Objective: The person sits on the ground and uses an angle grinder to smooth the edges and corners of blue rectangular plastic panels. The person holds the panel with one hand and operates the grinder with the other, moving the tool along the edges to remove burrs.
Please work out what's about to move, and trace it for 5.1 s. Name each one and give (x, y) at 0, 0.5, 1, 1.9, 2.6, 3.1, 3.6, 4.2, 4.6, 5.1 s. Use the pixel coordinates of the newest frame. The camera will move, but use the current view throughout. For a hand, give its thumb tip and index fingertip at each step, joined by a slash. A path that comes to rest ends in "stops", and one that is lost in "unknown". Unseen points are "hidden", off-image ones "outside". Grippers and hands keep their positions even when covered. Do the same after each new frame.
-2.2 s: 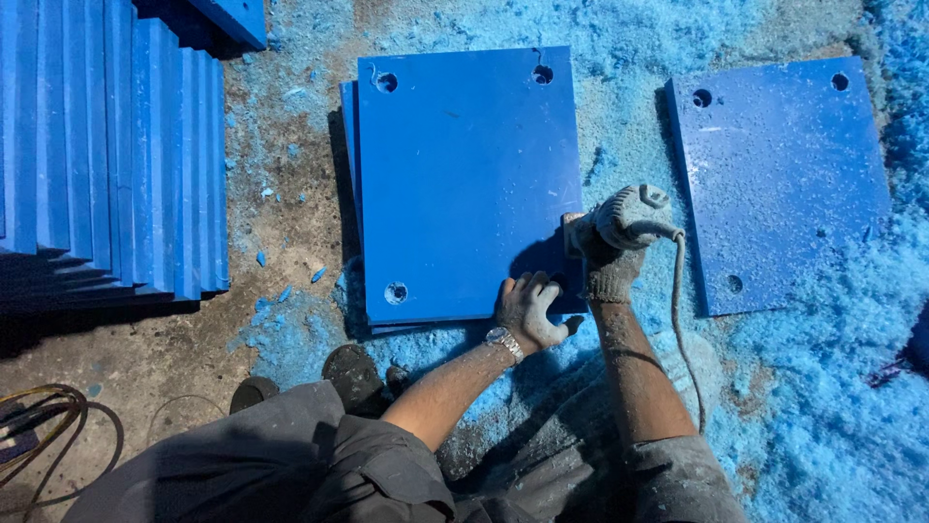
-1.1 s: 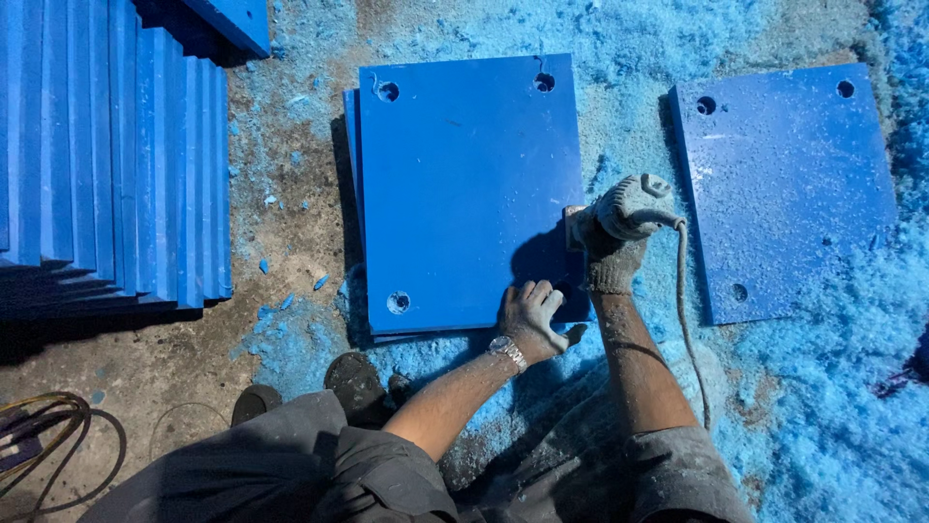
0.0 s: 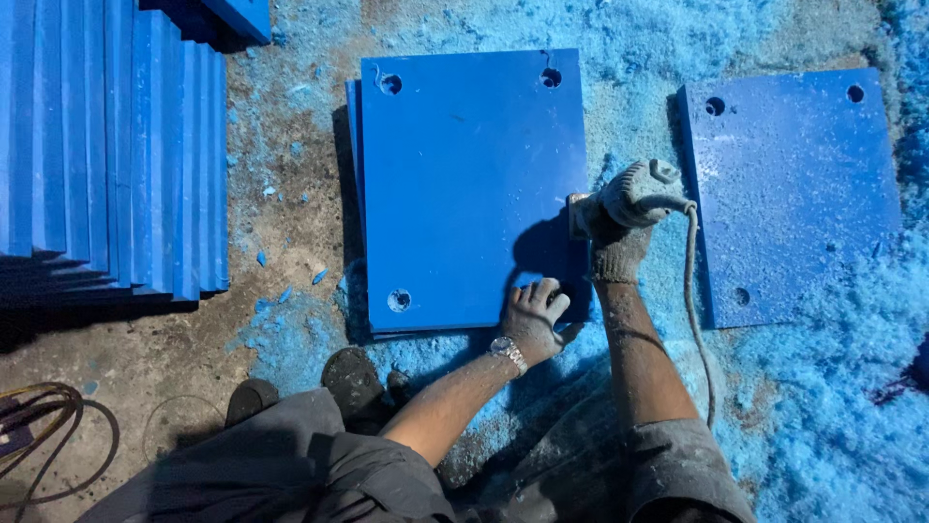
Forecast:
grey corded handheld grinder: (626, 202) (614, 260) (599, 308) (607, 304) (605, 296) (605, 290) (602, 286) (602, 276) (601, 270) (603, 263)
blue plastic panel with corner holes: (475, 189) (470, 218) (456, 274) (458, 264) (459, 262) (458, 266) stops
left hand: (577, 332)/(562, 303) (544, 364)/(547, 341) (536, 376)/(516, 369) (504, 219)/(494, 128) stops
right hand: (599, 207)/(611, 211) (592, 264)/(600, 267) (579, 318)/(586, 318) (583, 317)/(592, 314) (582, 306)/(593, 300) (582, 300)/(593, 292) (580, 293)/(592, 283) (580, 288)/(589, 282) (579, 278)/(587, 274) (579, 270)/(587, 269)

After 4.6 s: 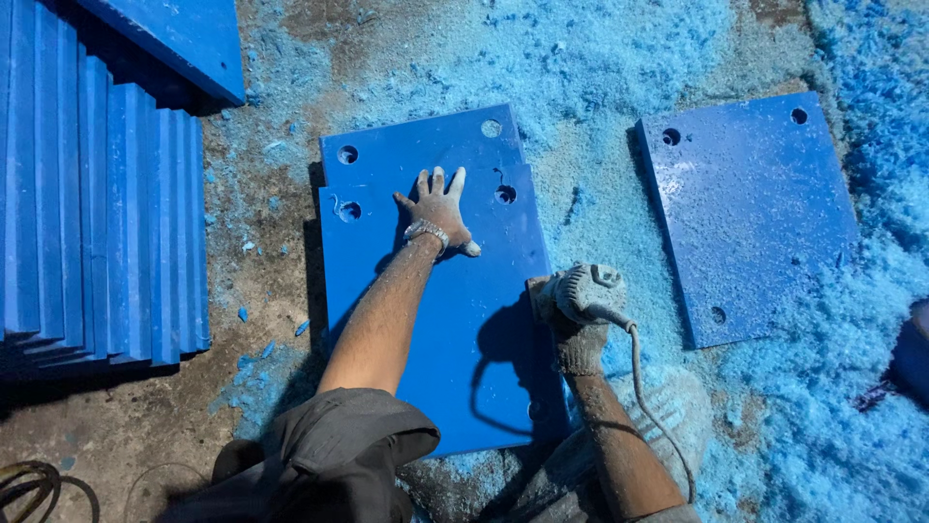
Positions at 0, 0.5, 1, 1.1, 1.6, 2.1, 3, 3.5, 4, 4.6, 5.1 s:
grey corded handheld grinder: (578, 293) (579, 287) (578, 279) (578, 278) (577, 270) (576, 264) (577, 249) (576, 241) (575, 233) (574, 225) (574, 217)
right hand: (557, 304)/(565, 299) (557, 295)/(564, 294) (557, 285)/(566, 281) (557, 284)/(566, 280) (555, 277)/(565, 274) (551, 269)/(562, 265) (551, 258)/(562, 254) (547, 254)/(559, 251) (546, 247)/(558, 244) (544, 237)/(558, 232) (543, 230)/(557, 231)

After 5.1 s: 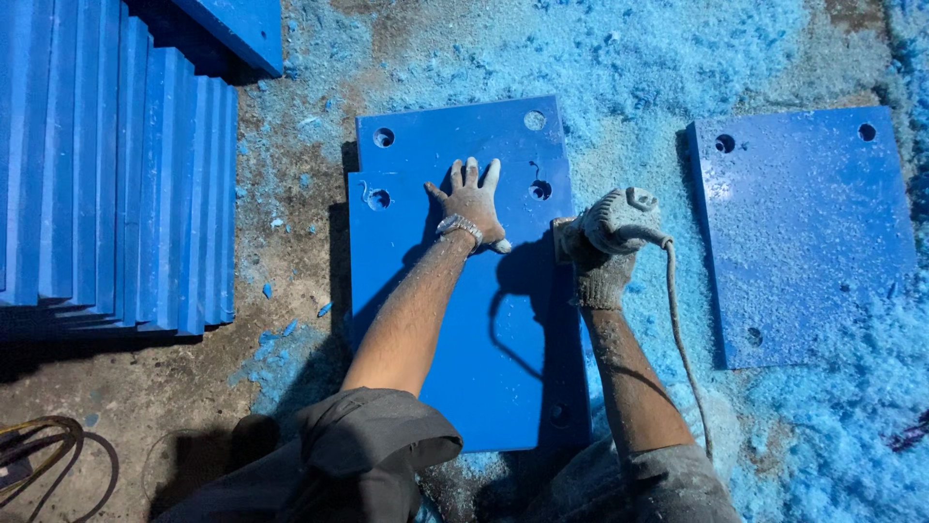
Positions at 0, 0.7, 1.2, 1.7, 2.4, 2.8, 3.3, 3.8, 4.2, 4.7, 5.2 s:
grey corded handheld grinder: (610, 225) (609, 218) (611, 212) (613, 205) (613, 197) (614, 191) (615, 182) (618, 170) (619, 160) (620, 157) (619, 149)
right hand: (576, 235)/(589, 237) (574, 224)/(591, 224) (574, 217)/(588, 219) (575, 214)/(592, 213) (572, 206)/(595, 201) (573, 197)/(596, 190) (575, 188)/(599, 182) (576, 188)/(597, 184) (576, 185)/(597, 180) (576, 179)/(596, 174) (579, 170)/(598, 165)

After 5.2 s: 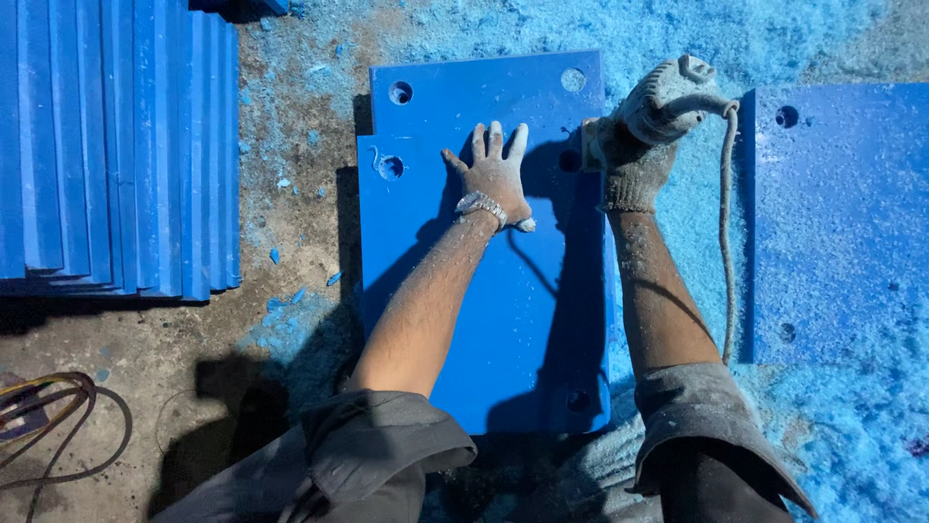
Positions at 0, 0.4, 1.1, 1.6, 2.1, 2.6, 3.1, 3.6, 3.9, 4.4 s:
grey corded handheld grinder: (655, 110) (655, 103) (658, 99) (656, 155) (654, 96) (647, 88) (689, 130) (726, 314) (756, 354) (751, 361)
blue plastic panel with corner holes: (483, 276) (485, 276) (486, 274) (483, 275) (486, 276) (486, 281) (486, 275) (465, 287) (478, 271) (470, 236)
left hand: (531, 229)/(521, 125) (531, 228)/(522, 126) (531, 228)/(523, 127) (530, 225)/(522, 127) (531, 230)/(521, 126) (531, 228)/(520, 129) (531, 224)/(522, 125) (594, 239)/(557, 171) (622, 277)/(607, 195) (566, 352)/(607, 292)
right hand: (607, 134)/(628, 129) (606, 122)/(627, 118) (616, 107)/(630, 112) (616, 159)/(623, 158) (612, 114)/(627, 109) (609, 100)/(624, 93) (666, 122)/(671, 116) (720, 318)/(740, 282) (746, 364)/(764, 327) (738, 370)/(764, 330)

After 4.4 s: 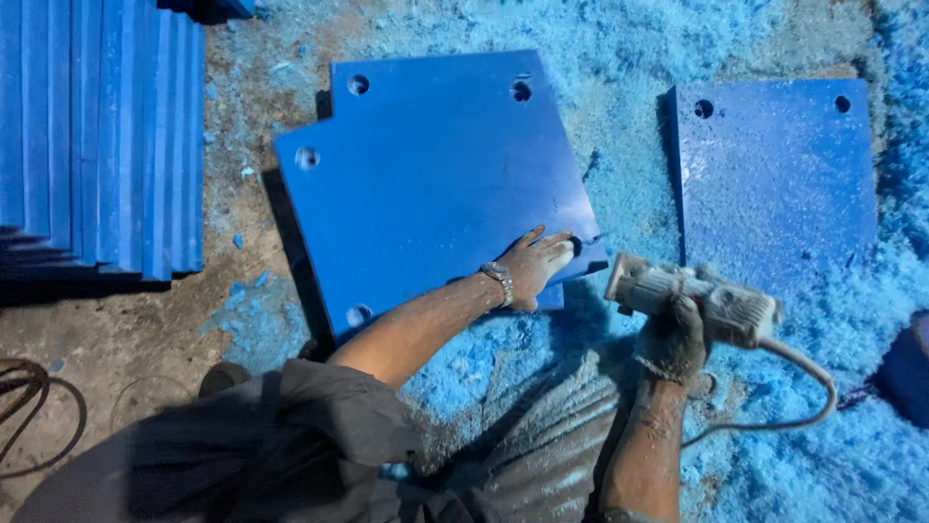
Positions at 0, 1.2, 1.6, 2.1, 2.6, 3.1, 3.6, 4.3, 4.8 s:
grey corded handheld grinder: (692, 301) (602, 308) (602, 311) (599, 313) (602, 309) (607, 314) (610, 298) (597, 308) (588, 304)
left hand: (531, 309)/(568, 252) (547, 354)/(543, 291) (523, 322)/(548, 294) (529, 327)/(549, 292) (528, 325)/(547, 285) (514, 309)/(532, 281) (515, 306)/(540, 271) (502, 327)/(528, 297) (522, 329)/(524, 297)
right hand: (681, 308)/(703, 274) (586, 311)/(595, 311) (581, 315)/(592, 310) (576, 308)/(584, 304) (577, 307)/(584, 306) (579, 310)/(583, 311) (585, 299)/(586, 301) (571, 308)/(579, 309) (562, 308)/(571, 302)

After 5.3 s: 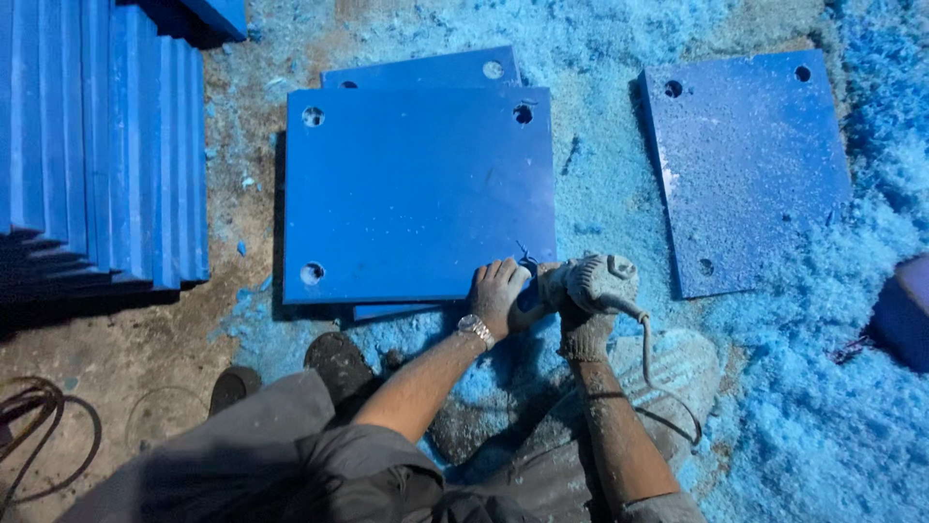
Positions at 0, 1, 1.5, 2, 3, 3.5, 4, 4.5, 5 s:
grey corded handheld grinder: (589, 285) (595, 272) (599, 265) (600, 257) (599, 247) (595, 239) (594, 232) (595, 225) (597, 217)
left hand: (544, 307)/(525, 272) (539, 303)/(527, 267) (545, 313)/(529, 268) (540, 319)/(529, 269) (525, 316)/(527, 276) (528, 315)/(529, 278) (533, 317)/(532, 276) (538, 318)/(531, 277) (542, 313)/(531, 275)
right hand: (565, 286)/(576, 280) (570, 276)/(584, 271) (569, 268)/(586, 266) (567, 262)/(583, 257) (567, 249)/(583, 246) (566, 243)/(583, 240) (560, 238)/(578, 233) (567, 236)/(582, 232) (566, 223)/(582, 220)

